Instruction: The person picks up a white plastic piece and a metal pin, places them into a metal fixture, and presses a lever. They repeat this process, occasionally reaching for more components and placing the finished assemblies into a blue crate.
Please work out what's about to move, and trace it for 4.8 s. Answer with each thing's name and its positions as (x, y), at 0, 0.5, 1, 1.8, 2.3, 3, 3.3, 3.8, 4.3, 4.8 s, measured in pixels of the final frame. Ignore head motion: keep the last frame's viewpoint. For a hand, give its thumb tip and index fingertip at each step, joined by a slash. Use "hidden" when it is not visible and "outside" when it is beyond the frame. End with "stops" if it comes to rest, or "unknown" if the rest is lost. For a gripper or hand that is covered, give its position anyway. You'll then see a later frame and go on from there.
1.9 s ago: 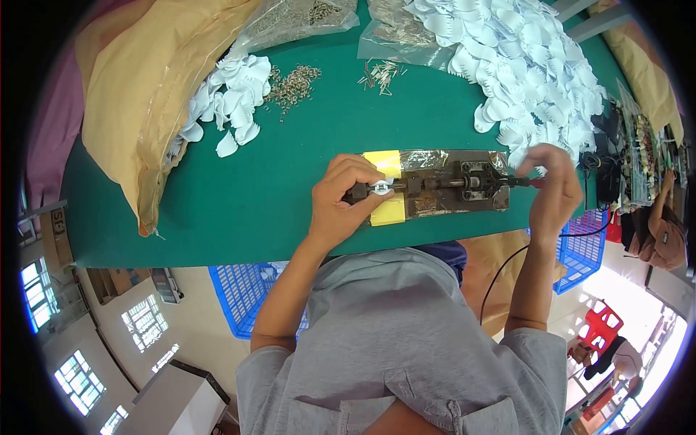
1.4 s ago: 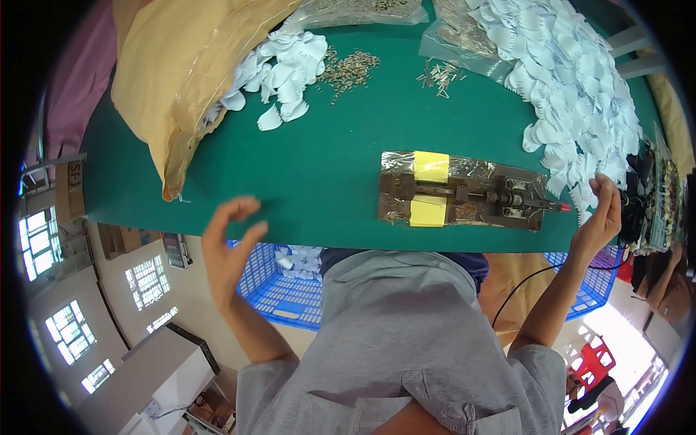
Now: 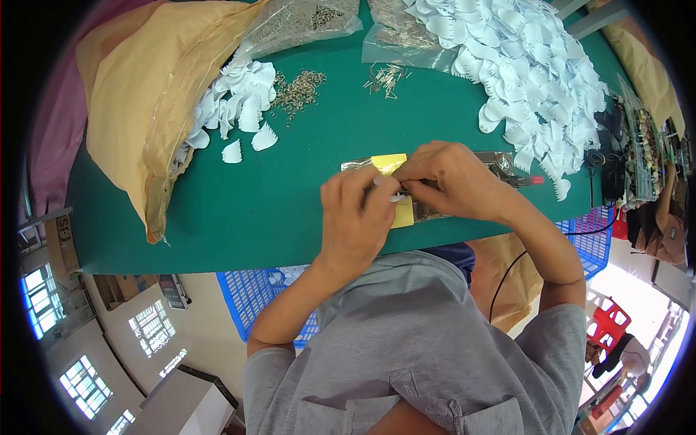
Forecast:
white toothed clip half: (428, 137) (385, 181) (392, 185) (395, 183) (398, 183) (397, 183) (397, 184) (402, 184) (400, 184) (397, 185)
thin metal pin: hidden hidden hidden hidden (414, 116) (410, 190) (410, 188) hidden hidden hidden
small metal spring: hidden hidden hidden hidden hidden hidden hidden (324, 90) (356, 129) (397, 185)
left hand: (388, 203)/(392, 176) (387, 205)/(378, 157) (389, 205)/(387, 178) (395, 201)/(389, 182) (398, 202)/(390, 181) (397, 203)/(391, 180) (395, 200)/(390, 178) (402, 204)/(394, 182) (403, 204)/(394, 182) (398, 200)/(391, 181)
right hand: (411, 188)/(397, 179) (403, 196)/(399, 184) (411, 208)/(404, 196) (411, 114)/(411, 106) (411, 131)/(413, 127) (414, 193)/(415, 186) (428, 174)/(427, 160) (328, 92)/(326, 81) (372, 124)/(364, 119) (406, 186)/(404, 180)

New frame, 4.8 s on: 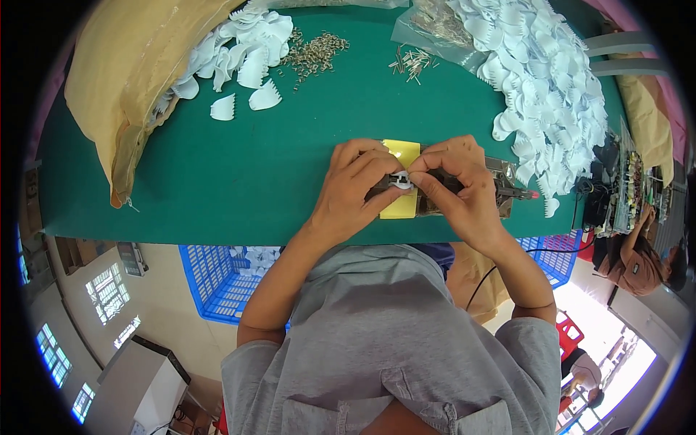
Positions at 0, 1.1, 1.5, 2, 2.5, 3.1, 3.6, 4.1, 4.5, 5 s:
red-tipped press lever: (530, 196) (530, 196) (530, 195) (528, 196) (548, 202) (534, 196) stops
white toothed clip half: (401, 185) (401, 185) (404, 184) (393, 182) (294, 270) hidden hidden hidden hidden hidden
white toothed clip half: (401, 175) (401, 175) (405, 174) (394, 174) (294, 262) hidden hidden hidden hidden hidden
left hand: (399, 191)/(397, 171) (398, 189)/(398, 171) (402, 189)/(399, 173) (399, 187)/(391, 175) (304, 281)/(298, 247) (258, 109)/(267, 90) (373, 223)/(399, 204) (379, 209)/(404, 198) (391, 203)/(412, 191) (392, 197)/(411, 188)
right hand: (416, 179)/(415, 173) (404, 181)/(407, 156) (531, 175)/(522, 170) (535, 185)/(518, 172) (576, 175)/(562, 172) (515, 143)/(505, 121) (508, 128)/(498, 121) (510, 128)/(496, 115) (513, 122)/(500, 115) (507, 104)/(509, 102)

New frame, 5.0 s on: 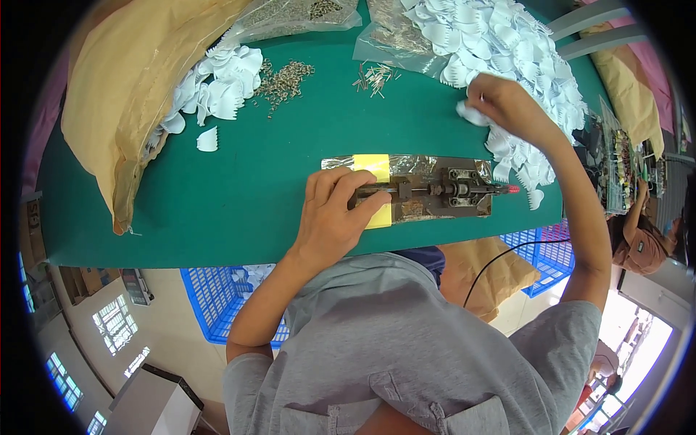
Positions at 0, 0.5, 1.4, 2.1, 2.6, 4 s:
white toothed clip half: (468, 110) (380, 158) (381, 175) (371, 143) (368, 181) (375, 187)
left hand: (369, 208)/(385, 197) (372, 200)/(372, 174) (369, 201)/(361, 174) (370, 207)/(373, 198) (369, 197)/(358, 163) (370, 205)/(363, 186)
right hand: (475, 103)/(476, 101) (403, 158)/(400, 153) (400, 163)/(388, 152) (382, 153)/(371, 143) (387, 192)/(380, 180) (391, 103)/(399, 98)

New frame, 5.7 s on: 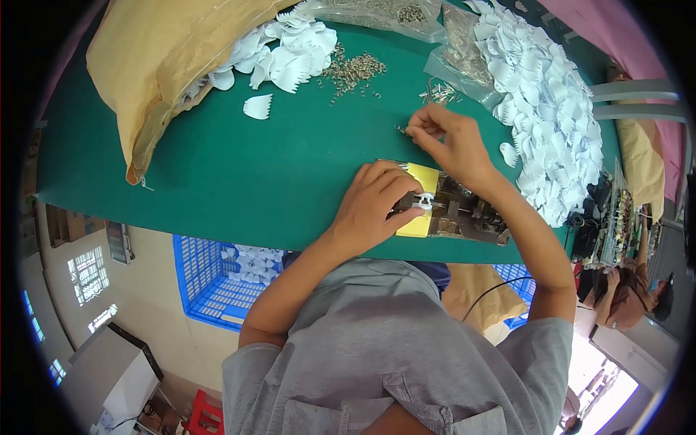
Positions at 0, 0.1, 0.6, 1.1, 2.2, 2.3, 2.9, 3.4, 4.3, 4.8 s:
red-tipped press lever: (531, 225) (531, 225) (531, 225) (531, 225) hidden hidden hidden (526, 225) (552, 231) (532, 223)
white toothed clip half: (424, 206) (424, 204) (422, 205) (420, 205) (421, 205) (421, 205) (420, 205) (420, 205) (413, 198) (382, 230)
white toothed clip half: (425, 196) (425, 195) (424, 196) (417, 195) (417, 195) (417, 195) (421, 196) (423, 196) (416, 191) (385, 221)
small metal spring: (405, 130) (415, 137) (436, 174) (423, 196) hidden hidden hidden hidden hidden hidden
left hand: (421, 213)/(416, 192) (419, 213)/(416, 192) (417, 214)/(415, 193) (416, 209)/(412, 190) (420, 211)/(415, 190) (420, 211)/(415, 191) (423, 210)/(418, 190) (422, 208)/(422, 193) (418, 202)/(417, 192) (390, 238)/(379, 219)
right hand: (409, 134)/(412, 128) (420, 137)/(419, 127) (444, 176)/(440, 170) (434, 205)/(435, 196) (425, 188)/(428, 181) (425, 188)/(428, 180) (440, 203)/(443, 194) (529, 213)/(522, 209) (588, 207)/(570, 226) (571, 204)/(563, 216)

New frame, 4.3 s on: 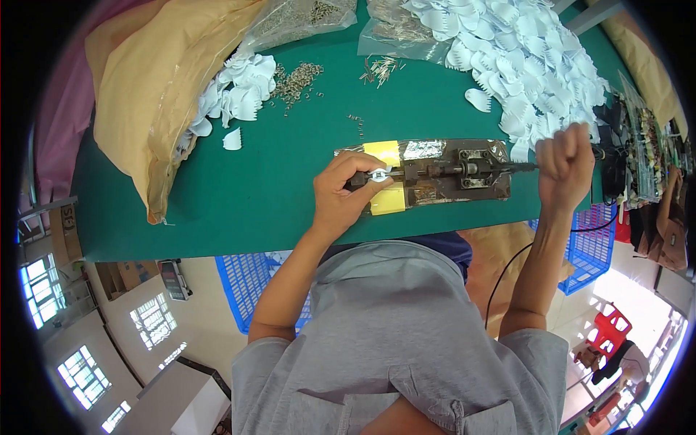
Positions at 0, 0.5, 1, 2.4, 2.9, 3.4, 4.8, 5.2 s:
red-tipped press lever: (541, 166) (529, 167) hidden (524, 167) stops
white toothed clip half: (380, 178) (334, 216) hidden hidden hidden hidden hidden hidden
white toothed clip half: (380, 171) (334, 207) hidden hidden hidden hidden hidden hidden
white toothed clip half: (232, 139) (232, 139) (230, 148) (377, 184) stops
white toothed clip half: (478, 100) (478, 100) (478, 100) (366, 171) (375, 172) stops
left hand: (387, 181)/(380, 172) (348, 221)/(325, 206) (234, 161)/(227, 143) (367, 186)/(349, 153) (374, 193)/(367, 148) (376, 190)/(374, 168) (380, 190)/(375, 171) (383, 191)/(375, 171)
right hand: (579, 125)/(566, 155) (571, 132)/(565, 149) (491, 112)/(492, 104) (375, 171)/(371, 167) (396, 190)/(396, 184) (396, 186)/(394, 182) (412, 105)/(409, 101) (419, 114)/(421, 106)

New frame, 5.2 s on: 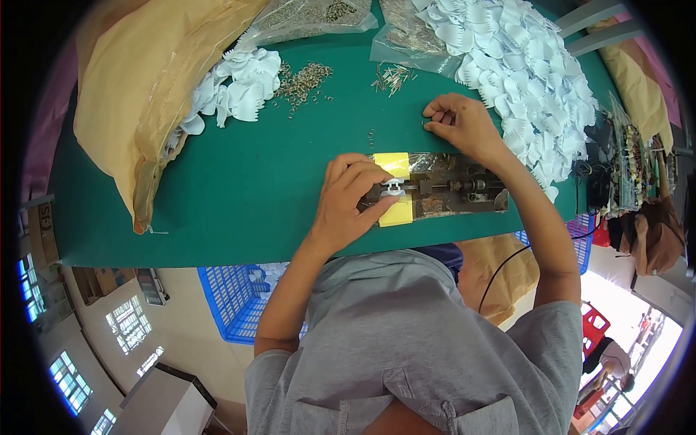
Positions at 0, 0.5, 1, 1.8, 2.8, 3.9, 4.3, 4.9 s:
thin metal pin: hidden hidden (401, 90) (407, 190) hidden hidden hidden hidden
right hand: (430, 125)/(431, 117) (409, 92)/(407, 83) (406, 94)/(408, 88) (413, 198)/(413, 188) (410, 176)/(408, 173) (397, 190)/(404, 170) (531, 178)/(523, 173) (551, 159)/(522, 155)

